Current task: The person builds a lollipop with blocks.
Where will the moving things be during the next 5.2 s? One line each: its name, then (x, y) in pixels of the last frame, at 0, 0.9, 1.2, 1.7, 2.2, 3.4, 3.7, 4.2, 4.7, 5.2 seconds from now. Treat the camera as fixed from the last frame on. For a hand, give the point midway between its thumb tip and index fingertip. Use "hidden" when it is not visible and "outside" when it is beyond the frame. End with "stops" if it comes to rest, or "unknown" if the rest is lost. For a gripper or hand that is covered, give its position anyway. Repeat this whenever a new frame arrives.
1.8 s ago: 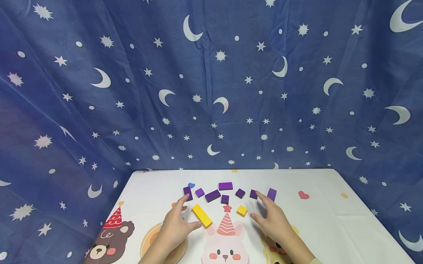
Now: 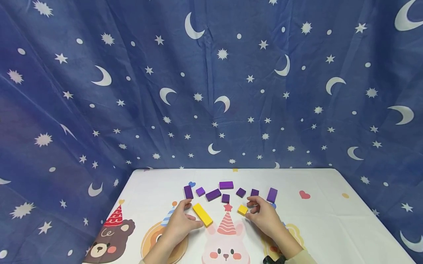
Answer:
long yellow block: (203, 215) (203, 215) (203, 215) (202, 214) (202, 214) (201, 215) (200, 215) (201, 215) (206, 218) (212, 222)
left hand: (197, 211) (201, 212) (201, 212) (202, 212) (202, 213) (202, 214) (201, 214) (202, 215) (207, 217) (212, 222)

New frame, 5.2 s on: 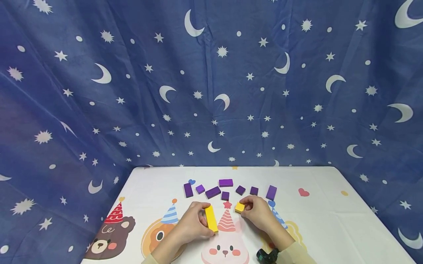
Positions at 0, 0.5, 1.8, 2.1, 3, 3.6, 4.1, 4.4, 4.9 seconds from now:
long yellow block: (211, 219) (216, 224) (227, 232) (227, 233) stops
small yellow cube block: (240, 208) (239, 208) (232, 209) (230, 211) (228, 213) stops
left hand: (212, 220) (216, 224) (229, 233) (229, 234) (228, 238) stops
right hand: (241, 209) (239, 209) (232, 210) (231, 211) (228, 214) stops

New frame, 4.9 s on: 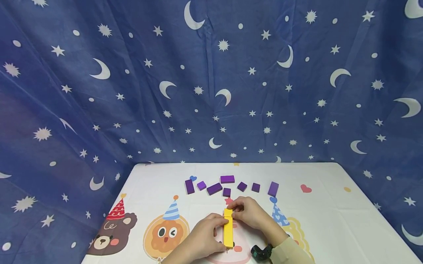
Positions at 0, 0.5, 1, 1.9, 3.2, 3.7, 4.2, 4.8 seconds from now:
left hand: (228, 236) (228, 236) (227, 236) (227, 225) stops

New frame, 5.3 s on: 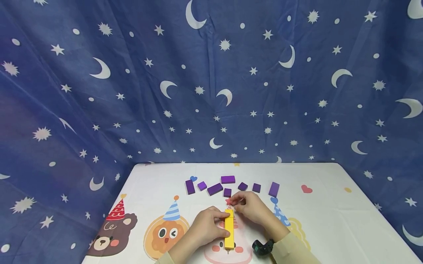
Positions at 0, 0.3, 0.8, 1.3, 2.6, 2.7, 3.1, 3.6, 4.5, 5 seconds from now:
right hand: (231, 205) (230, 202) (225, 196) (220, 191) (219, 185) (219, 185) (218, 190) (217, 193) (219, 191) (220, 191)

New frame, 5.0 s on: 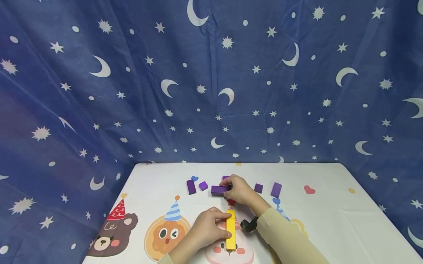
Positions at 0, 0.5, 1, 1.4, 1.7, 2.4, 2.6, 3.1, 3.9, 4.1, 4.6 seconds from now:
dark purple rectangular block: (219, 191) (221, 192) (225, 196) (227, 200) (228, 202) (230, 205) stops
right hand: (221, 191) (223, 192) (227, 196) (229, 200) (230, 203) (231, 206) stops

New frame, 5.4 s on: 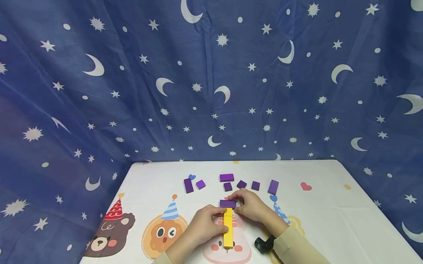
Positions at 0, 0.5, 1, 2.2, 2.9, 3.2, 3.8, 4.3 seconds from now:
right hand: (230, 205) (230, 206) (230, 206) (230, 206) (229, 205) (230, 202) (234, 194) (238, 190)

